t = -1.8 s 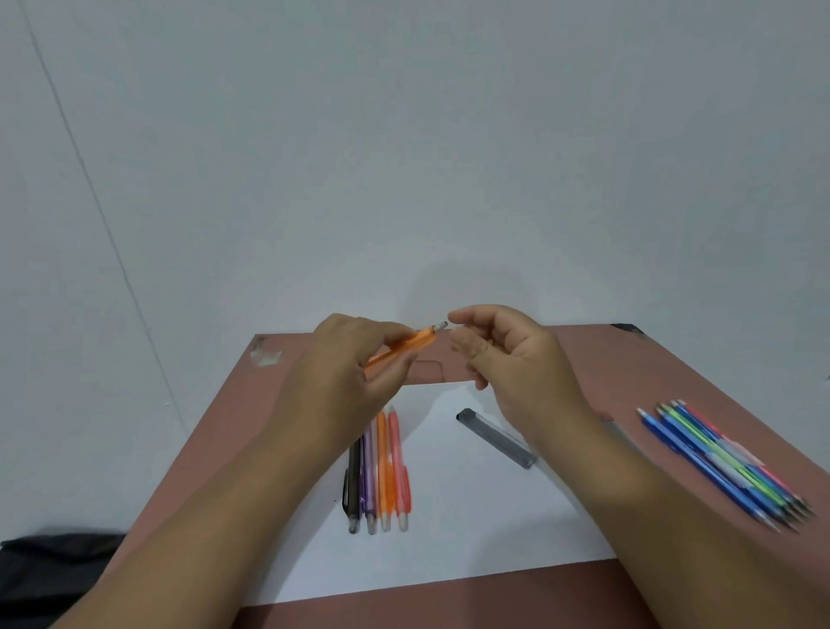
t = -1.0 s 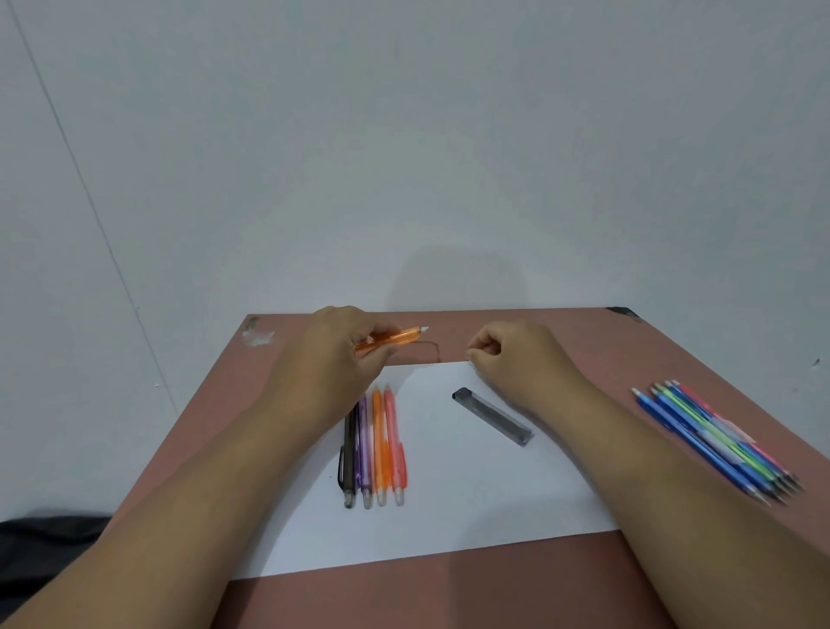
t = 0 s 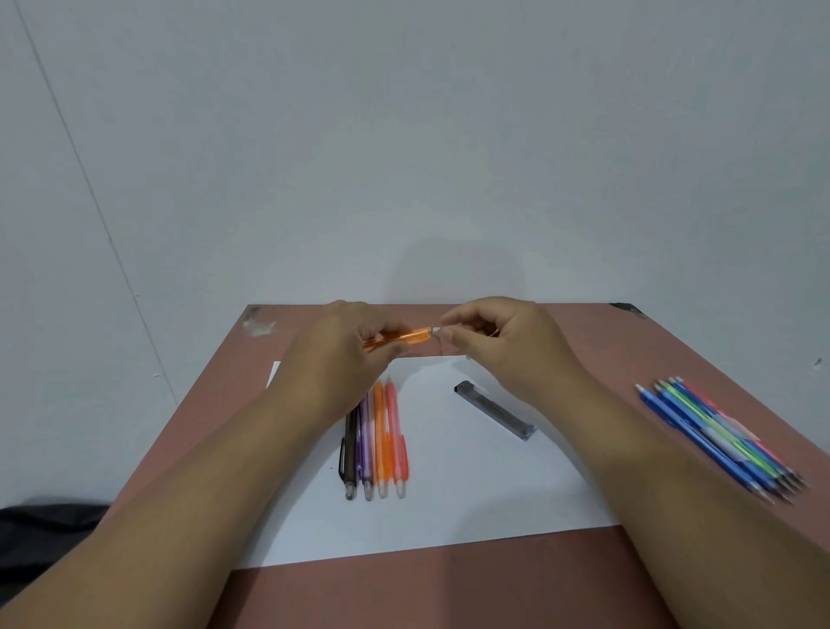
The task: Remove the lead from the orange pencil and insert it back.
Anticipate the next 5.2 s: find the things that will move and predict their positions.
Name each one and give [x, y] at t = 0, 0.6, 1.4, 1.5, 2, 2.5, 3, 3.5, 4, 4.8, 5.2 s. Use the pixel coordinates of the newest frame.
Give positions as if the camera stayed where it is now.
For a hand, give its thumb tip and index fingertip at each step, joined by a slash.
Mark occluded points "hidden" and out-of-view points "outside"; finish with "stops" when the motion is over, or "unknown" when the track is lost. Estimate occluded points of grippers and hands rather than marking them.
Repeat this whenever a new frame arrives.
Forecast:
orange mechanical pencil: [386, 340] [390, 341] [401, 340] [407, 338] [455, 336] [449, 349] [468, 346] stops
small white pencil eraser: [437, 331] [470, 342] [474, 371] stops
lead refill case with black lid: [494, 410] [494, 410] [494, 410] [494, 410] [494, 410] [494, 410] [494, 411] [470, 370] [449, 371] [456, 331] [460, 330]
left hand: [406, 339]/[413, 329] [402, 339]/[414, 328] [414, 338]/[428, 324] [412, 337]/[428, 317] [387, 328]/[400, 312] [389, 331]/[400, 319] [392, 332]/[402, 322] [432, 357]/[442, 329] [421, 332]/[430, 321] [402, 317]/[420, 316] [415, 344]/[431, 337]
right hand: [441, 328]/[441, 325] [475, 336]/[477, 346] [445, 332]/[443, 324] [451, 327]/[448, 326] [503, 323]/[494, 326] [498, 337]/[488, 338] [463, 405]/[473, 376] [454, 369]/[456, 331] [443, 374]/[430, 347] [454, 347]/[435, 320] [464, 340]/[435, 318]

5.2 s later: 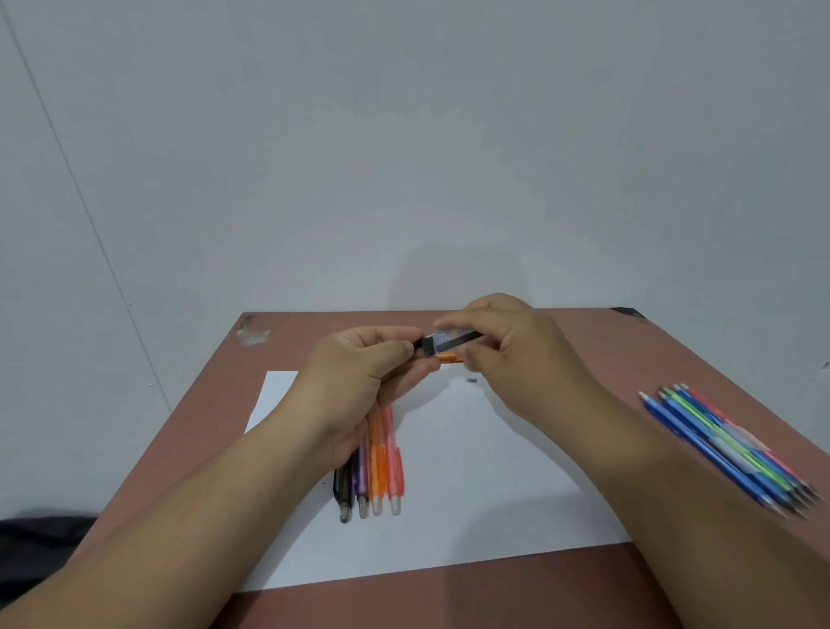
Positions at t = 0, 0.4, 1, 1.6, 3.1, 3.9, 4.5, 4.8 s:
lead refill case with black lid: [456, 338] [460, 323] [480, 311] [453, 316] [461, 317] stops
left hand: [410, 353]/[426, 346] [414, 327]/[421, 313] [360, 290]/[427, 330] [379, 294]/[449, 337] [378, 300]/[439, 345] stops
right hand: [461, 348]/[431, 326] [455, 326]/[433, 315] [472, 322]/[462, 297] [471, 319]/[438, 293] [475, 326]/[445, 274] [472, 326]/[440, 278] [471, 326]/[447, 255] [473, 325]/[444, 260]

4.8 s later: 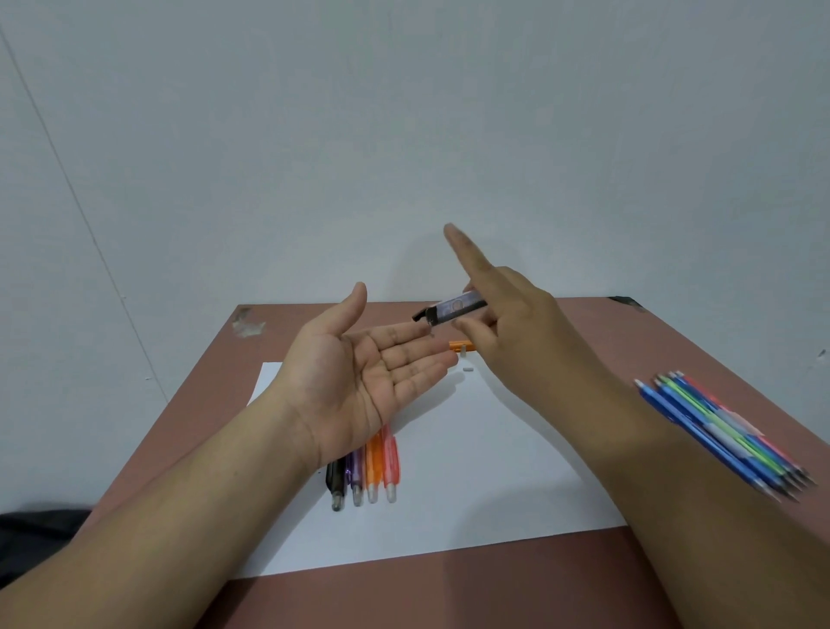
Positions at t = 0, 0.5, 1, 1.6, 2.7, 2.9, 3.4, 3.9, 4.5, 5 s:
lead refill case with black lid: [458, 306] [459, 307] [459, 312] [456, 320] [454, 325] [451, 326] [452, 325] [460, 324] [481, 319] [459, 317]
thin pencil lead: hidden hidden hidden hidden hidden hidden [424, 336] [425, 332] [393, 306] [374, 295]
left hand: [371, 288]/[435, 336] [369, 288]/[434, 334] [367, 285]/[433, 334] [370, 287]/[438, 332] [421, 338]/[426, 342] [416, 339]/[421, 346] [414, 334]/[418, 343] [398, 328]/[408, 339] [352, 296]/[360, 310] [331, 297]/[341, 306]
right hand: [468, 314]/[439, 248] [467, 314]/[448, 235] [465, 320]/[436, 261] [461, 321]/[431, 293] [459, 327]/[431, 298] [456, 330]/[426, 299] [457, 331]/[429, 301] [468, 332]/[436, 305] [486, 329]/[469, 324] [457, 317]/[452, 294]

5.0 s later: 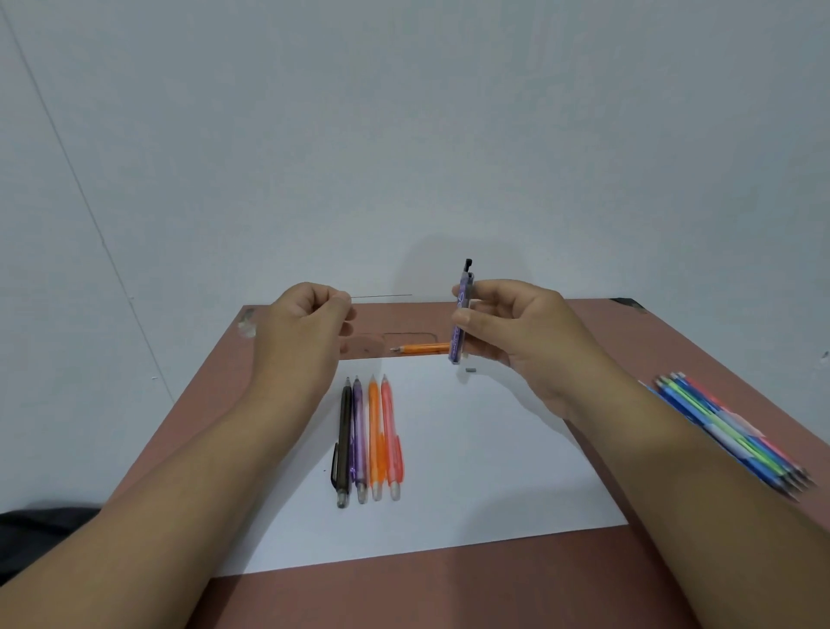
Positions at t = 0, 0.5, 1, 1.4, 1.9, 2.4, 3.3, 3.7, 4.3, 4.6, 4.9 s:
orange mechanical pencil: [438, 348] [438, 348] [438, 348] [438, 348] [438, 348] [438, 348] [462, 347] [436, 320] [389, 308] [380, 312] [374, 314]
lead refill case with black lid: [462, 318] [473, 325] [476, 320] [474, 329] [452, 425] stops
thin pencil lead: [379, 296] [384, 300] [388, 303] [389, 305] [399, 315] [429, 332] [480, 290] [487, 281] [430, 303] [420, 315] [414, 316]
left hand: [336, 298]/[346, 307] [340, 301]/[350, 309] [347, 299]/[359, 311] [348, 298]/[358, 310] [368, 301]/[374, 311] [415, 323]/[419, 333] [439, 341]/[441, 341] [403, 326]/[408, 322] [405, 320]/[397, 317] [392, 328]/[394, 318] [387, 329]/[390, 320]
right hand: [460, 318]/[455, 295] [461, 321]/[471, 293] [463, 321]/[481, 254] [463, 322]/[462, 286] [427, 392]/[417, 365] [442, 337]/[436, 338] [491, 304]/[483, 308] [491, 298]/[484, 299] [451, 307]/[449, 301] [440, 310]/[435, 304] [435, 314]/[431, 305]

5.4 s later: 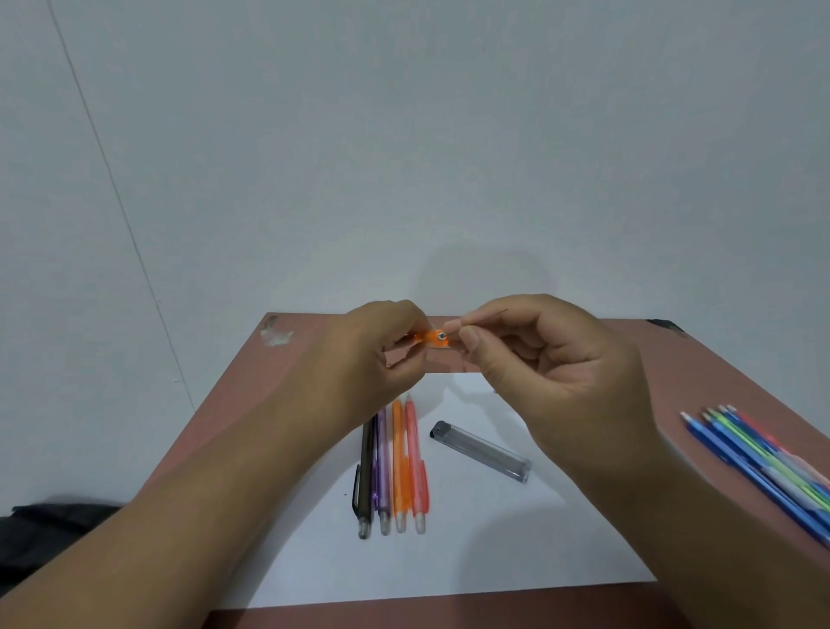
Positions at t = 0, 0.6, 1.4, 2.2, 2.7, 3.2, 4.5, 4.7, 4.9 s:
small white pencil eraser: [499, 391] [499, 391] [499, 391] [499, 391] [499, 391] [499, 391] [494, 390] [493, 390] [493, 348]
left hand: [417, 347]/[419, 340] [421, 349]/[423, 342] [423, 346]/[423, 341] [421, 343]/[419, 341] [427, 346]/[424, 343] [427, 345]/[424, 342] [411, 343]/[420, 323] [413, 343]/[419, 325] [413, 346]/[417, 331]
right hand: [471, 337]/[468, 327] [468, 339]/[464, 330] [472, 334]/[468, 326] [472, 334]/[470, 327] [473, 332]/[471, 328] [476, 329]/[477, 324] [500, 382]/[495, 386] [503, 381]/[506, 395] [502, 347]/[500, 360]

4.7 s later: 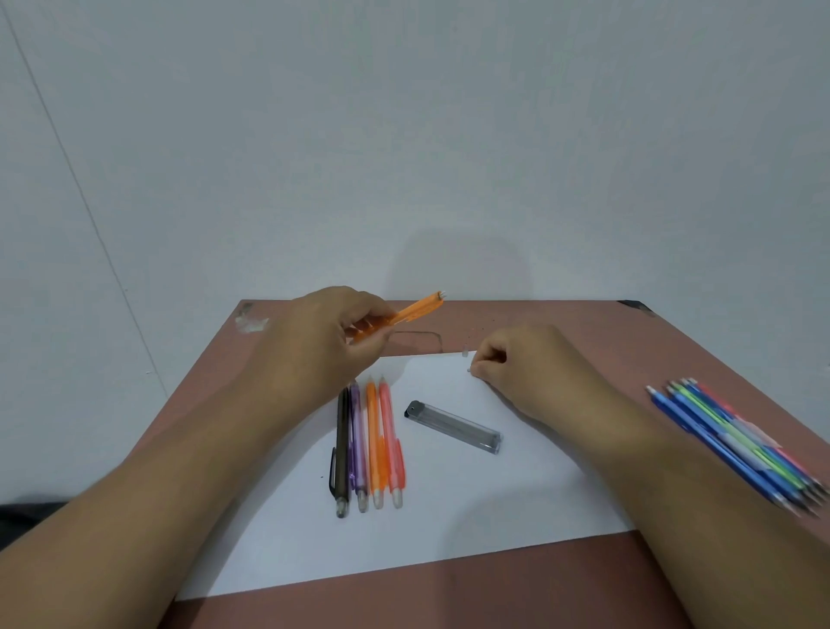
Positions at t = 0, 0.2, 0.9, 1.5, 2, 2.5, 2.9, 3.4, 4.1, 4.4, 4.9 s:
orange mechanical pencil: [390, 320] [393, 323] [398, 329] [397, 329] [399, 331] [390, 334] [386, 332] [397, 330] [530, 321] [559, 314] [559, 322]
clear pencil end cap: [464, 354] [464, 354] [464, 354] [464, 354] [464, 354] [465, 350] [455, 328] [453, 320] hidden hidden hidden
small white pencil eraser: [469, 371] [468, 329] [460, 315] [461, 321] [459, 329] [450, 334] [445, 328] hidden hidden hidden hidden
left hand: [389, 326]/[395, 308] [389, 328]/[393, 314] [393, 336]/[398, 325] [394, 334]/[399, 327] [385, 337]/[394, 331] [381, 339]/[387, 333] [380, 338]/[384, 332] [391, 337]/[393, 334] [375, 256]/[479, 356] [412, 271]/[521, 377] [420, 274]/[526, 371]
right hand: [479, 361]/[481, 375] [477, 327]/[474, 340] [470, 319]/[466, 321] [470, 325]/[468, 333] [475, 318]/[468, 304] [475, 341]/[463, 346] [466, 329]/[460, 321] [460, 324]/[452, 319] [574, 249]/[554, 267] [612, 260]/[606, 284] [616, 272]/[620, 295]

